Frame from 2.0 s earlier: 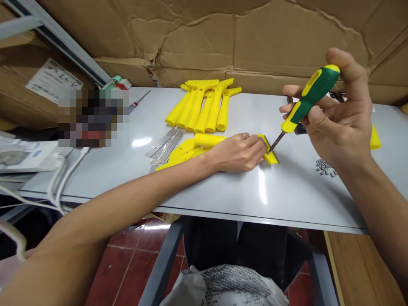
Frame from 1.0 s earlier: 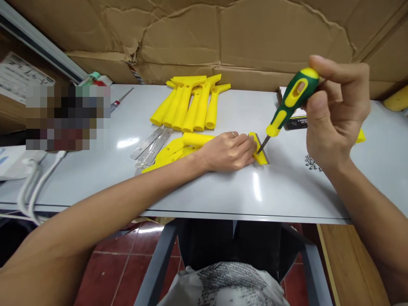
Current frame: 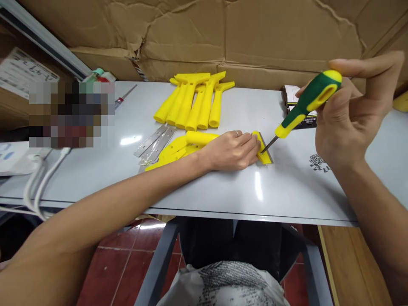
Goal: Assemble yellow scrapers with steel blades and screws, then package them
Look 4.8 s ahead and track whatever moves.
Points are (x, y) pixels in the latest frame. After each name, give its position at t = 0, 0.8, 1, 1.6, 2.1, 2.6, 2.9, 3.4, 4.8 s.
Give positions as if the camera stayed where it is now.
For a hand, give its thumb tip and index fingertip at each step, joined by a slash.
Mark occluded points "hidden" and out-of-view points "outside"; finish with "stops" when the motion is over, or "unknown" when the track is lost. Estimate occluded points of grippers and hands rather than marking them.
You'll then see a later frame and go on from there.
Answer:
green and yellow screwdriver: (301, 109) (330, 83) (317, 99) (301, 105) (311, 102) (299, 109) stops
left hand: (260, 155)/(255, 145) (260, 155)/(256, 146) (254, 148)/(256, 145) (252, 147)/(254, 144) stops
right hand: (327, 106)/(337, 63) (326, 100)/(389, 33) (313, 95)/(341, 62) (290, 108)/(316, 84) (313, 105)/(342, 73) (292, 119)/(321, 82) (292, 121)/(322, 80) (293, 122)/(320, 83) (277, 121)/(313, 81)

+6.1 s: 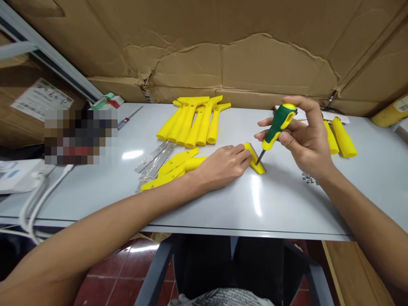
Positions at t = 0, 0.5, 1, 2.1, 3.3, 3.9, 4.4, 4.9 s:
green and yellow screwdriver: (277, 128) (282, 132) (291, 124) (285, 126) (283, 127) stops
right hand: (279, 137)/(285, 104) (257, 153)/(295, 118) (271, 140)/(310, 102) (285, 127)/(297, 106) (281, 133)/(298, 105) stops

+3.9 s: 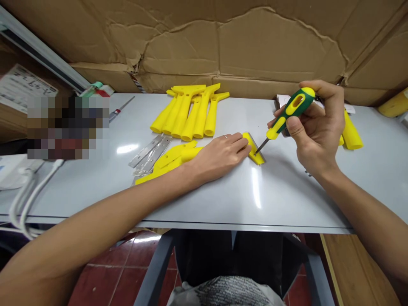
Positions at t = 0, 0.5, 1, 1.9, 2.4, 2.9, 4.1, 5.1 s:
green and yellow screwdriver: (287, 116) (288, 115) (287, 118) (280, 116) (287, 121) (297, 108) (284, 115) (276, 116)
right hand: (286, 122)/(303, 90) (285, 123)/(304, 89) (286, 123)/(304, 89) (280, 128)/(290, 88) (264, 131)/(292, 91) (292, 118)/(330, 59) (285, 124)/(302, 74) (267, 132)/(284, 87)

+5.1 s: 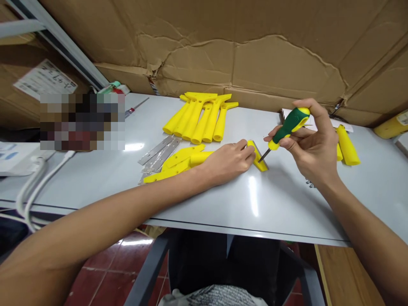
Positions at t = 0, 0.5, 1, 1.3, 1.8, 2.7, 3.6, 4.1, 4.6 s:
green and yellow screwdriver: (285, 130) (288, 132) (289, 130) (291, 131) (317, 119) (280, 156) stops
yellow scraper with steel blade: (256, 156) (255, 156) (256, 156) (256, 157) (258, 156) (257, 156) (249, 161) (249, 167) (244, 171)
left hand: (246, 158)/(249, 156) (242, 158)/(246, 158) (246, 158)/(248, 157) (245, 159)/(247, 157) (248, 158)/(251, 157) (247, 157)/(249, 157) (245, 159)/(248, 138) (252, 160)/(251, 142) (249, 158)/(254, 140)
right hand: (275, 143)/(294, 106) (276, 139)/(299, 104) (277, 145)/(295, 106) (275, 143)/(297, 109) (301, 126)/(336, 97) (281, 154)/(265, 154) unknown

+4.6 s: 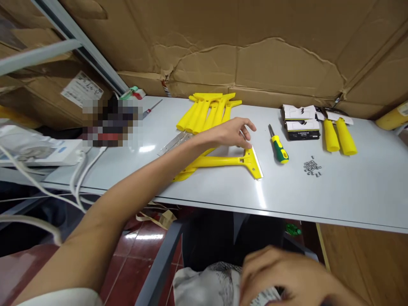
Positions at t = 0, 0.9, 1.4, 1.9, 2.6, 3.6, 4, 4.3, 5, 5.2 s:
yellow scraper with steel blade: (247, 162) (252, 153) (255, 146) (256, 144) (259, 151) (258, 141) (260, 142) (257, 139) (259, 144) (260, 144)
left hand: (251, 149)/(256, 134) (257, 150)/(252, 137) (263, 149)/(262, 148) (257, 143)/(263, 147) (263, 161)/(255, 173) (271, 137)/(252, 127) (276, 150)/(269, 137) (275, 138)/(261, 137) (278, 150)/(260, 148) (274, 150)/(255, 151)
right hand: outside (312, 131)/(311, 132) (271, 141)/(270, 142) (271, 149)/(270, 149) (276, 142)/(277, 140) (276, 138)/(278, 141) (277, 135)/(278, 138) (271, 140)/(274, 143) (265, 145)/(267, 146) (265, 145)/(265, 147)

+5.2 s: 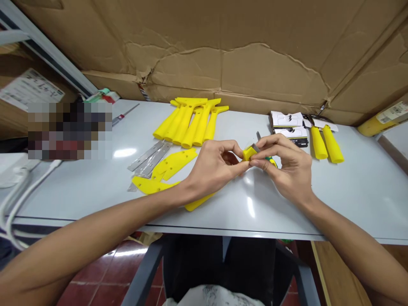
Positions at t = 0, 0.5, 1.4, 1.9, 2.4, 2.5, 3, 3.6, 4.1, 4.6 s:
yellow scraper with steel blade: (246, 157) (248, 161) (253, 159) (249, 160) (251, 170) (251, 171) (249, 170) (247, 169) (249, 170) (250, 171)
small metal screw: hidden hidden hidden hidden hidden hidden hidden hidden (302, 172) (273, 168)
left hand: (261, 165)/(240, 165) (265, 172)/(243, 167) (247, 164)/(247, 165) (244, 166)/(240, 170) (247, 174)/(238, 178) (246, 174)/(239, 177) (247, 174)/(236, 177) (247, 174)/(237, 177) stops
right hand: (251, 159)/(252, 161) (250, 162)/(251, 162) (261, 165)/(258, 168) (254, 171)/(251, 174) (313, 162)/(310, 165) (310, 166)/(306, 168) (306, 168)/(303, 172) (306, 168)/(305, 170) (304, 169)/(305, 172) (278, 168)/(275, 167)

